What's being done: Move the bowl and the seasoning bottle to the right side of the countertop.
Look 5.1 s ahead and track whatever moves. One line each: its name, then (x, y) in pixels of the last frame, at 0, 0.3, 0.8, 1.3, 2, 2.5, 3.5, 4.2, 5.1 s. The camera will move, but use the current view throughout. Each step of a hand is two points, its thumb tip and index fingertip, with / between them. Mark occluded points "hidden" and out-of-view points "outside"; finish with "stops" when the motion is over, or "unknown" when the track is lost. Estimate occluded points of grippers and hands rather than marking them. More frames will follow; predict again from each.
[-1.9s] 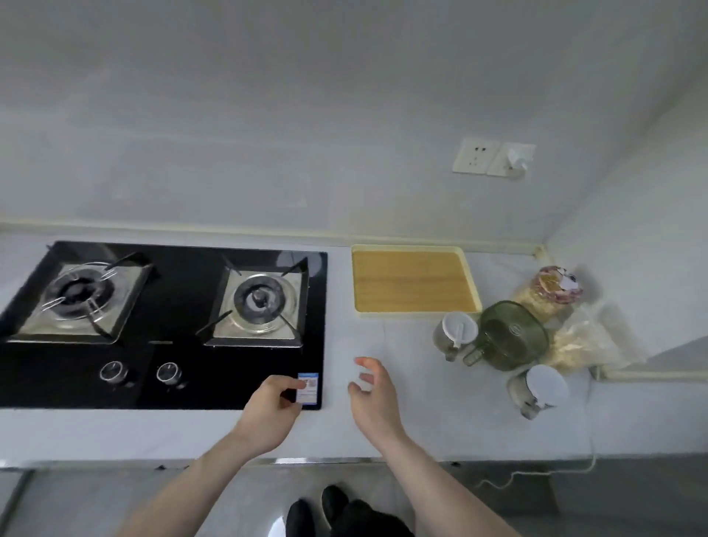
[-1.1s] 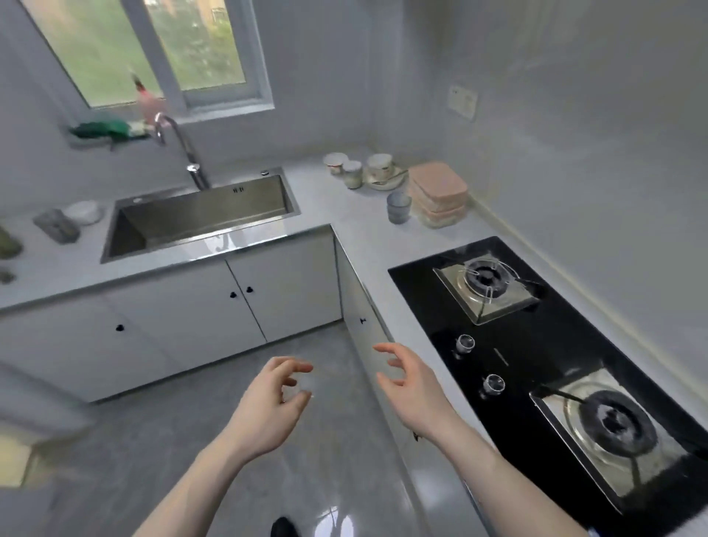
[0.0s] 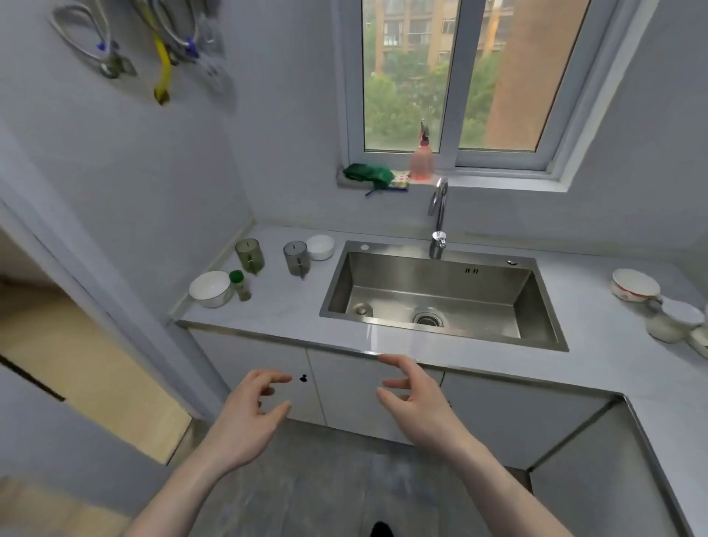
white bowl with dark rim: (211, 289) (211, 289) (211, 289) (211, 289) (213, 285) (282, 271) (516, 375) outside hidden
seasoning bottle with green cap: (240, 286) (240, 286) (240, 286) (240, 286) (248, 285) (317, 276) (580, 466) outside hidden
left hand: (287, 401)/(291, 379) (263, 334)/(265, 315) (218, 296)/(219, 285) (196, 288)/(187, 285) (198, 295)/(204, 298) (261, 269)/(265, 271) (487, 354)/(490, 359) outside unknown
right hand: (382, 387)/(377, 357) (345, 313)/(340, 293) (289, 274)/(285, 260) (239, 275)/(237, 258) (243, 278)/(242, 271) (303, 266)/(312, 258) (565, 447)/(595, 443) outside unknown

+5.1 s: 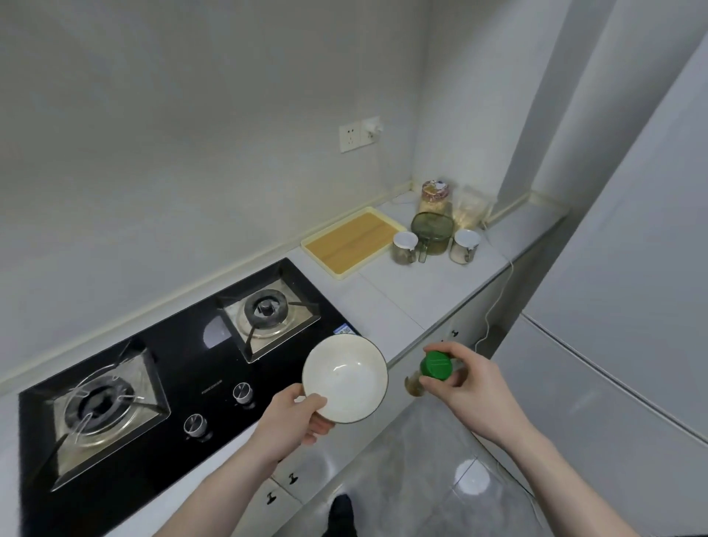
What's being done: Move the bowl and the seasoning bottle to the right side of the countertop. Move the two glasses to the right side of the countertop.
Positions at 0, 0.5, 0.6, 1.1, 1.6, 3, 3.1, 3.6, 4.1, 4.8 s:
white bowl with dark rim: (344, 379) (381, 297) (383, 288) (382, 273) (390, 264) (394, 258) (394, 258) (394, 258) hidden hidden
seasoning bottle with green cap: (429, 373) (454, 286) (453, 274) (449, 260) (448, 244) (439, 250) (439, 250) (439, 250) hidden hidden
left hand: (320, 400)/(322, 400) (363, 315)/(360, 319) (365, 305)/(364, 309) (372, 289)/(372, 294) (382, 279)/(385, 283) (381, 275)/(380, 276) (376, 278)/(377, 276) (336, 315)/(329, 310) (288, 527)/(264, 524) unknown
right hand: (422, 382)/(425, 357) (446, 294)/(449, 276) (445, 282)/(450, 266) (443, 263)/(446, 251) (443, 246)/(446, 238) (440, 250)/(440, 234) (432, 251)/(431, 233) (359, 290)/(345, 283) (300, 429)/(271, 434) unknown

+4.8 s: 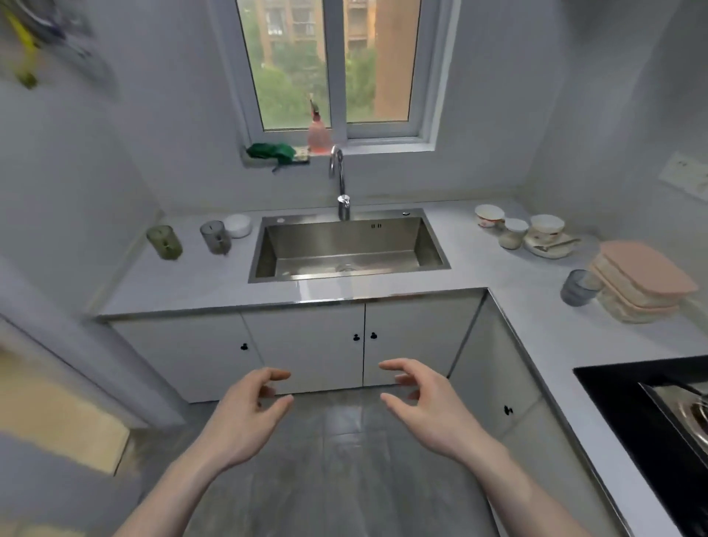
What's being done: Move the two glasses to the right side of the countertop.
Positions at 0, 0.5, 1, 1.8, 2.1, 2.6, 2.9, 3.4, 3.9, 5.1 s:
green ribbed glass mug: (165, 242) (165, 242) (165, 242) (165, 242) (165, 242) (162, 240) (177, 224) (256, 195) (403, 251) outside
gray ribbed glass mug: (216, 237) (216, 237) (216, 237) (216, 237) (216, 237) (211, 234) (213, 229) (301, 212) (447, 288) outside
left hand: (290, 397)/(291, 378) (221, 318)/(219, 305) (214, 265)/(211, 255) (165, 241)/(159, 242) (164, 240)/(164, 248) (170, 241)/(171, 245) (176, 230)/(178, 234) (249, 205)/(248, 211) (378, 263)/(379, 266) outside
right hand: (383, 395)/(380, 367) (298, 297)/(293, 281) (270, 239)/(265, 230) (215, 232)/(219, 228) (209, 237)/(220, 237) (206, 241)/(208, 244) (214, 235)/(214, 238) (293, 225)/(291, 231) (436, 315)/(427, 320) outside

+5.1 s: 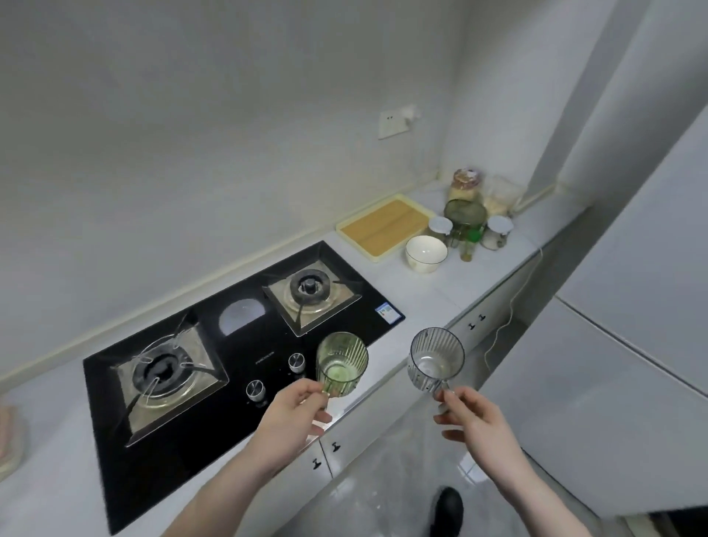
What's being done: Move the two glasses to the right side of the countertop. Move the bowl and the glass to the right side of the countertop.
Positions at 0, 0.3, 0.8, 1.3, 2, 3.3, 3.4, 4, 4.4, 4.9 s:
green ribbed glass mug: (341, 363) (393, 310) (420, 265) (409, 248) (410, 238) (423, 238) (423, 238) hidden hidden hidden
gray ribbed glass mug: (435, 359) (462, 309) (484, 259) (479, 246) (473, 233) (491, 227) hidden hidden hidden hidden
left hand: (322, 395)/(330, 394) (372, 339)/(381, 341) (407, 292)/(411, 298) (401, 274)/(403, 275) (406, 266)/(405, 269) (362, 365)/(348, 353) (345, 414)/(328, 400) outside unknown
right hand: (446, 393)/(437, 403) (470, 341)/(462, 348) (488, 288)/(488, 299) (479, 273)/(479, 278) (474, 264)/(474, 263) (382, 303)/(365, 297) (366, 329)/(347, 325) outside outside unknown

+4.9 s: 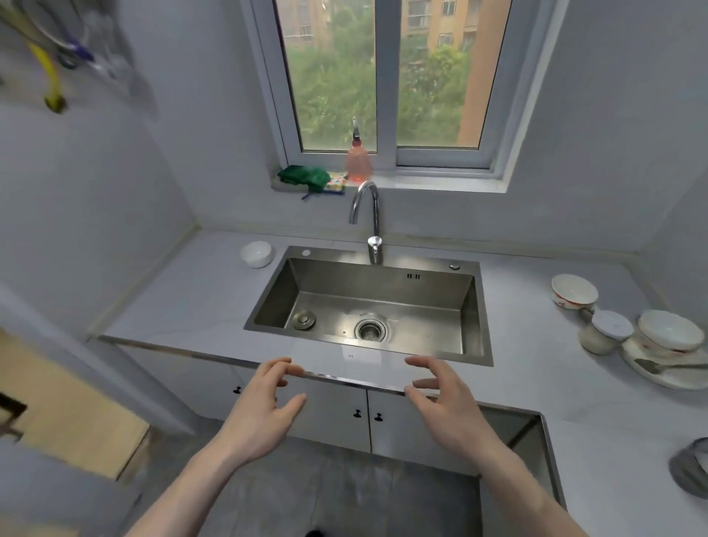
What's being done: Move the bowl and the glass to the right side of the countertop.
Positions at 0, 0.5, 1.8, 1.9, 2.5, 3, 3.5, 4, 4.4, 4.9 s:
small plain white bowl: (257, 255) (257, 255) (261, 246) (274, 248) (452, 331) (603, 479) outside outside outside outside
small gray glass tumbler: (691, 469) (691, 469) (691, 469) (691, 469) (691, 469) (691, 469) (691, 469) (706, 464) outside outside
left hand: (304, 394)/(305, 373) (274, 293)/(272, 280) (260, 258)/(254, 259) (269, 265)/(263, 261) (427, 339)/(425, 324) (550, 406)/(593, 398) (645, 441)/(677, 432) (692, 465)/(688, 456) (700, 490)/(702, 479) outside
right hand: (409, 384)/(405, 359) (391, 307)/(391, 289) (341, 269)/(343, 258) (345, 275)/(348, 263) (484, 348)/(481, 342) (623, 516)/(618, 501) outside outside outside outside

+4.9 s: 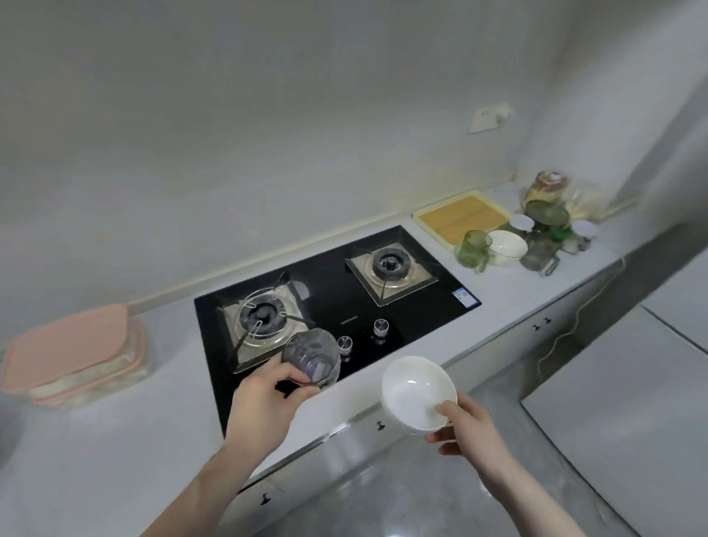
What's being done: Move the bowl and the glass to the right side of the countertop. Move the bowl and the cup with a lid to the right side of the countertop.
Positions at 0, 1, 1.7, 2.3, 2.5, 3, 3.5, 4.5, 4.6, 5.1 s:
small plain white bowl: (419, 394) (588, 314) (557, 277) (536, 277) (534, 275) (530, 274) (527, 271) hidden hidden hidden
small gray glass tumbler: (312, 359) (496, 276) (496, 272) (490, 277) (488, 276) (483, 272) (482, 275) (482, 275) hidden hidden
left hand: (318, 392)/(309, 391) (507, 292)/(503, 287) (514, 280)/(508, 276) (510, 282)/(508, 279) (508, 281)/(507, 278) (505, 275)/(504, 274) (512, 277)/(501, 263) (433, 519)/(412, 500) outside outside
right hand: (437, 410)/(429, 404) (604, 330)/(597, 328) (576, 288)/(565, 284) (552, 284)/(543, 280) (549, 283)/(541, 279) (543, 282)/(537, 278) (544, 275)/(543, 274) (441, 410)/(425, 403) (429, 443)/(412, 440) outside

